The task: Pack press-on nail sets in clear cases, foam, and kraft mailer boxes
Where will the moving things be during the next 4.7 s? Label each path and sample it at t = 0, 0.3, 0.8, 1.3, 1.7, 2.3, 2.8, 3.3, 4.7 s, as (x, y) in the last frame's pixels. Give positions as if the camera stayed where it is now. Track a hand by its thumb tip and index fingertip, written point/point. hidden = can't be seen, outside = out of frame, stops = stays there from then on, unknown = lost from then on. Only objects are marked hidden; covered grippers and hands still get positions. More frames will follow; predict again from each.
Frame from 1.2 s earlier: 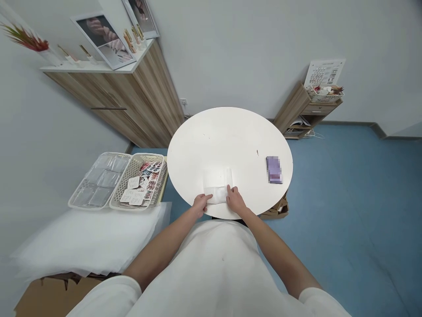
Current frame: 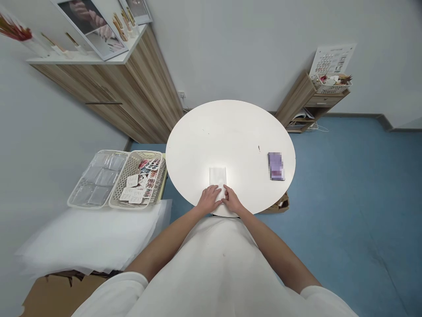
white foam-wrapped nail case: (218, 184) (218, 184) (219, 190) (221, 186) (220, 186) (220, 186) (196, 174) (180, 162) (179, 161)
left hand: (221, 202)/(223, 191) (221, 202)/(223, 189) (219, 200)/(219, 194) (215, 189)/(213, 186) (215, 188)/(212, 186) (214, 195)/(211, 187) (190, 185)/(189, 177) (174, 172)/(174, 164) (184, 215)/(183, 211)
right hand: (224, 200)/(224, 186) (224, 208)/(219, 188) (224, 199)/(225, 201) (225, 185)/(226, 186) (226, 196)/(226, 184) (225, 196)/(225, 186) (198, 183)/(202, 175) (178, 170)/(184, 162) (198, 207)/(196, 205)

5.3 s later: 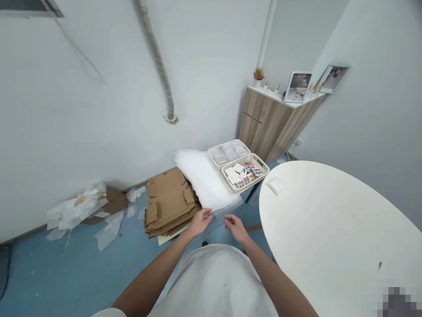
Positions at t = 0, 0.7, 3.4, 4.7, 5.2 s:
kraft mailer box: (167, 197) (171, 199) (308, 238) (311, 239) (304, 239)
left hand: (213, 216)/(213, 211) (188, 211)/(187, 200) (285, 230)/(282, 232) (291, 242)/(299, 232) (290, 237)/(301, 237)
right hand: (225, 219)/(223, 218) (195, 212)/(191, 202) (358, 282)/(370, 274) (354, 262)/(361, 266) (347, 251)/(346, 249)

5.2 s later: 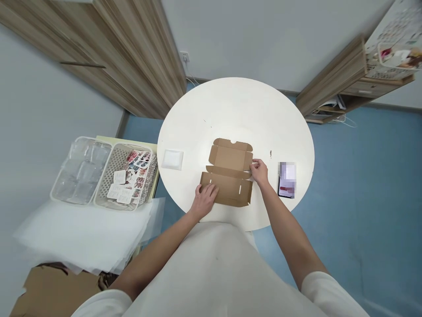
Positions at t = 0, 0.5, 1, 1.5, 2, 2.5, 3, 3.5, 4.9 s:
kraft mailer box: (229, 174) (223, 185) (217, 190) (216, 189) (213, 193) (214, 194) (217, 192) (216, 191) (220, 189)
left hand: (211, 199)/(219, 188) (208, 207)/(216, 184) (195, 208)/(191, 185) (196, 204)/(196, 193) (194, 203)/(193, 196) (202, 215)/(197, 191) (203, 219)/(203, 188) (205, 220)/(203, 188) (196, 205)/(207, 200)
right hand: (252, 165)/(252, 161) (243, 187)/(246, 177) (224, 217)/(223, 190) (223, 215)/(222, 190) (218, 224)/(219, 193) (220, 224)/(219, 194) (235, 209)/(248, 192) (235, 206)/(236, 196) (242, 210)/(234, 203)

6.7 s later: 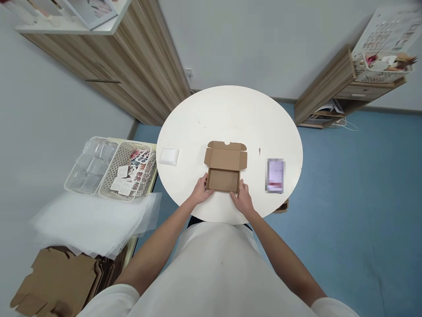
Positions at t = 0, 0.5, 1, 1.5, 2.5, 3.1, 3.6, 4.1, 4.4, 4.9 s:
white foam-wrapped nail case: (169, 156) (169, 156) (170, 157) (173, 160) (224, 180) (224, 179) (221, 179) (221, 179) (221, 179) hidden
kraft mailer box: (224, 169) (224, 169) (225, 169) (225, 169) (225, 169) (225, 169) (225, 169) (220, 168) (214, 169) (211, 180)
left hand: (213, 191)/(208, 173) (184, 180)/(179, 169) (165, 160)/(165, 153) (167, 165)/(166, 157) (218, 190)/(219, 176) (216, 194)/(222, 188) (205, 167)/(206, 166) (200, 153)/(208, 162) (185, 155)/(201, 161) (189, 166)/(201, 169)
right hand: (232, 193)/(241, 179) (207, 188)/(210, 176) (176, 163)/(179, 156) (175, 164)/(179, 158) (233, 188)/(229, 180) (232, 191)/(227, 187) (250, 169)/(248, 169) (244, 152)/(238, 164) (242, 158)/(227, 164) (241, 174)/(227, 175)

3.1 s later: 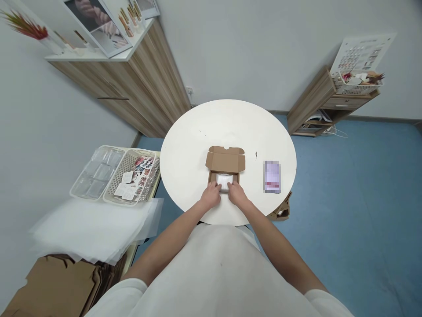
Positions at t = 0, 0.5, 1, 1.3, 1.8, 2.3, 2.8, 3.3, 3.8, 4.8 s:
kraft mailer box: (225, 171) (225, 171) (221, 170) (214, 171) (212, 181) (213, 186) (212, 186) (211, 185) (210, 180) (208, 182)
left hand: (217, 195)/(223, 190) (207, 169)/(207, 169) (202, 157)/(209, 166) (188, 158)/(203, 164) (191, 168)/(202, 172) (204, 188)/(206, 183) (199, 194)/(199, 180) (199, 191)/(199, 178) (196, 179)/(199, 171) (193, 166)/(197, 174)
right hand: (232, 193)/(228, 189) (248, 170)/(246, 171) (242, 154)/(237, 166) (240, 159)/(227, 166) (240, 174)/(227, 176) (220, 190)/(224, 184) (222, 199)/(229, 186) (220, 200)/(230, 184) (227, 179)/(226, 184) (227, 179)/(225, 186)

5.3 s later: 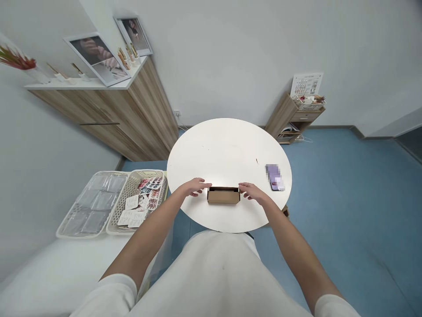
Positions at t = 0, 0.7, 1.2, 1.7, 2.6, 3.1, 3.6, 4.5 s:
kraft mailer box: (224, 195) (224, 190) (224, 197) (225, 197) (228, 200) (291, 206) (311, 199) hidden
left hand: (210, 184)/(206, 182) (212, 182)/(213, 187) (211, 202)/(211, 192) (214, 209)/(213, 196) (221, 207)/(214, 202) (287, 215)/(277, 197) (310, 206)/(300, 195) (278, 218)/(269, 212)
right hand: (240, 186)/(238, 187) (239, 183)/(235, 184) (241, 202)/(240, 192) (240, 211)/(239, 203) (242, 209)/(242, 200) (303, 215)/(304, 206) (319, 209)/(323, 203) (299, 208)/(292, 204)

